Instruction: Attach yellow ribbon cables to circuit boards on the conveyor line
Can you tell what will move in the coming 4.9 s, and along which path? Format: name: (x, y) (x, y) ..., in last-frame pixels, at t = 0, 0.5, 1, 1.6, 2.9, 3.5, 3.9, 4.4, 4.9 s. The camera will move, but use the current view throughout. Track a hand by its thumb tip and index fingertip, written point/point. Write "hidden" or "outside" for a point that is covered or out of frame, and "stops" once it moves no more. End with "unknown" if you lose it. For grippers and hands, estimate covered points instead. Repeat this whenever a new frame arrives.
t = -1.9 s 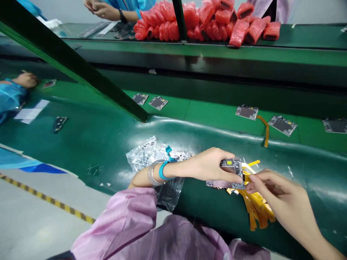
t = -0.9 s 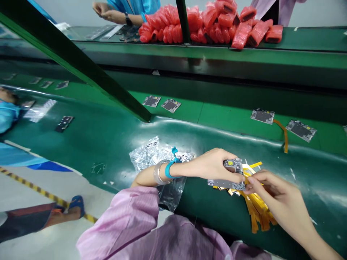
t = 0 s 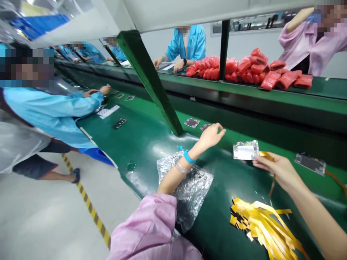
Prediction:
grey circuit board: (246, 150) (328, 165) stops
yellow ribbon cable: (272, 165) outside stops
grey circuit board: (192, 123) (199, 126) (198, 127) (277, 193) (278, 223) (267, 222) (264, 221) (266, 222) (266, 228)
yellow ribbon cable: hidden hidden (255, 201) (291, 204) (320, 256) (306, 255) (303, 250) (300, 249) (301, 255)
left hand: (224, 130)/(223, 131) (198, 130)/(202, 124) (201, 130)/(200, 123) (277, 203)/(251, 187) (281, 215)/(267, 205) (272, 228)/(265, 218) (268, 227)/(266, 218) (274, 226)/(267, 215) (276, 238)/(272, 221)
right hand: (254, 154)/(255, 154) (255, 188)/(252, 186) (242, 194)/(244, 200) (276, 196)/(273, 198) (300, 219)/(299, 238) (279, 218)/(281, 236) (274, 219)/(278, 235) (275, 217)/(276, 232) (275, 224)/(279, 241)

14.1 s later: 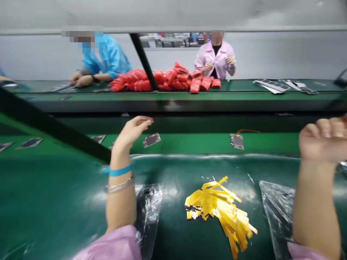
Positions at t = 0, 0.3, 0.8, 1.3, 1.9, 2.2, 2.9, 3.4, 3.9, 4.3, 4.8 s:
grey circuit board: (98, 139) (98, 139) (98, 139) (139, 141) (143, 138) (176, 176) (197, 198) (191, 188) (177, 204) (175, 202) (181, 199)
yellow ribbon cable: hidden hidden hidden hidden hidden (201, 197) (243, 186) (242, 183) (218, 196) stops
left hand: (156, 122)/(155, 121) (158, 121)/(157, 120) (137, 111)/(143, 111) (146, 140)/(146, 136) (152, 139)/(146, 137) (198, 165)/(190, 161) (219, 191)/(209, 191) (218, 179)/(214, 174) (214, 202)/(201, 199) stops

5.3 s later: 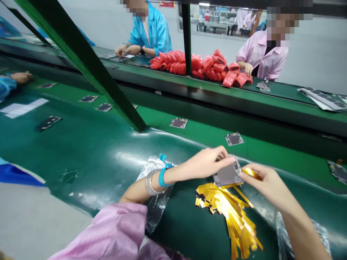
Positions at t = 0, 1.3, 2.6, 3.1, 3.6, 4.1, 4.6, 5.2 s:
grey circuit board: (228, 173) (314, 158) stops
yellow ribbon cable: (253, 173) (333, 177) (333, 177) (333, 177) (333, 177) (333, 177) hidden hidden
grey circuit board: (178, 123) (201, 129) (221, 158) (240, 170) (234, 172) (232, 174) stops
yellow ribbon cable: hidden hidden (229, 197) (258, 180) (255, 185) (251, 185) (250, 185) (251, 188)
left hand: (234, 157)/(226, 159) (205, 126)/(203, 123) (228, 155)/(223, 151) (241, 175)/(234, 167) (243, 183)/(234, 173) (241, 183)/(235, 179) stops
right hand: (239, 173)/(240, 174) (214, 190)/(213, 193) (225, 181)/(227, 186) (243, 175)/(243, 176) (254, 181)/(252, 190) (248, 182)/(248, 194) (247, 184)/(247, 191) (247, 186)/(247, 197)

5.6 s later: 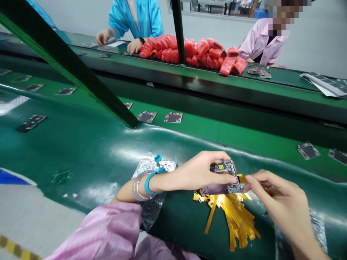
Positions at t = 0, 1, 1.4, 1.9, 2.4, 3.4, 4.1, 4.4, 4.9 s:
grey circuit board: (223, 178) (223, 180) (221, 177) (223, 172) (274, 133) stops
yellow ribbon cable: (249, 181) (259, 190) (250, 186) (251, 176) (264, 141) (298, 150) stops
grey circuit board: (146, 116) (146, 116) (146, 116) (146, 116) (175, 124) (219, 168) (234, 176) (222, 183) (216, 190)
yellow ribbon cable: hidden hidden hidden hidden hidden (264, 174) (258, 185) (263, 194) (250, 187)
left hand: (240, 181)/(233, 175) (240, 188)/(234, 177) (238, 185)/(228, 177) (237, 168)/(235, 164) (182, 120)/(181, 113) (233, 162)/(223, 157) (234, 169)/(224, 168) (238, 176)/(224, 171) (234, 185)/(232, 180)
right hand: (246, 178)/(246, 190) (239, 186)/(239, 191) (242, 179)/(234, 190) (234, 176)/(233, 175) (260, 127)/(261, 128) (241, 172)/(246, 165) (240, 178)/(240, 178) (248, 178)/(251, 194) (235, 187)/(236, 197)

